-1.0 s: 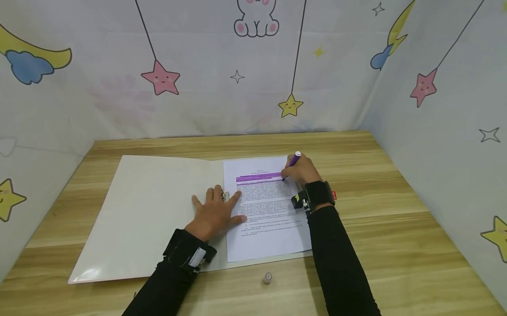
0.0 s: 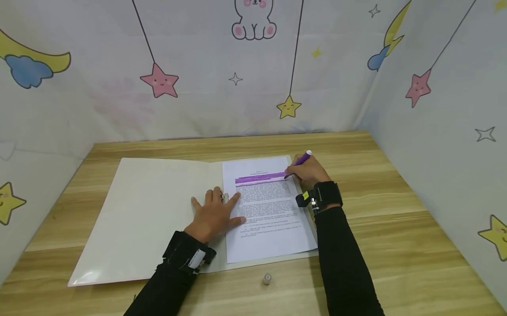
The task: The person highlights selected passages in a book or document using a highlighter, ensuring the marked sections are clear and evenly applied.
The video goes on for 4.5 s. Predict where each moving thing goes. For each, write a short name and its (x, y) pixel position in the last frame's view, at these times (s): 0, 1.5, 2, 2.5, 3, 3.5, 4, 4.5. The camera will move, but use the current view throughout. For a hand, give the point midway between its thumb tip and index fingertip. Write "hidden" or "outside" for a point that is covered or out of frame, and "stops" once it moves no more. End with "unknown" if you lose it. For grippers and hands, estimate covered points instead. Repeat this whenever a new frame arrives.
purple highlighter: (299, 162) (249, 174) (250, 173) (252, 172) (254, 173) (258, 171) (260, 171) (262, 170)
right hand: (284, 171) (235, 182) (237, 181) (240, 181) (242, 181) (245, 180) (248, 180) (251, 179)

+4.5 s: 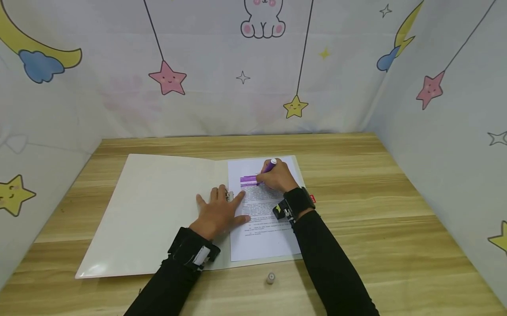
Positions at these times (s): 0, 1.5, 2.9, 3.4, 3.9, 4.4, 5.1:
purple highlighter: (268, 169) (276, 169) (283, 167) (287, 166) (289, 165) (294, 165) (299, 165)
right hand: (257, 178) (265, 178) (272, 177) (275, 176) (278, 175) (281, 175) (287, 175)

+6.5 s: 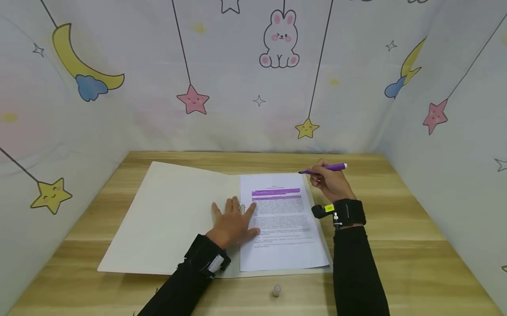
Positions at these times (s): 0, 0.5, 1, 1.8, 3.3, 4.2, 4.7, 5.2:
purple highlighter: (326, 169) (322, 159) (320, 160) (301, 166) (279, 170) (344, 186) (351, 197) (351, 197)
clear highlighter cap: (276, 291) hidden hidden (243, 175) (244, 177) (333, 178) (346, 190) (347, 190)
left hand: (253, 216) (280, 272) unknown
right hand: (307, 170) (301, 159) (298, 160) (277, 167) (264, 173) (341, 190) (348, 204) (348, 204)

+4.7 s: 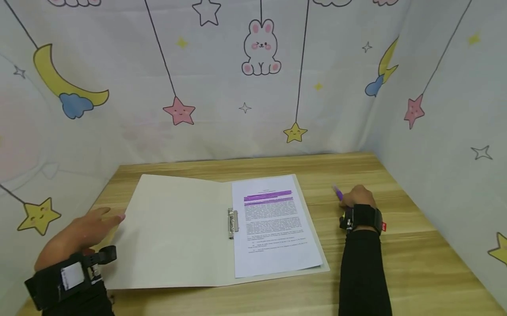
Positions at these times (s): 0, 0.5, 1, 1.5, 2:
white clip folder: (207, 231) (206, 231) (207, 228) (217, 224) (264, 214)
right hand: (338, 203) (338, 203) (299, 201) stops

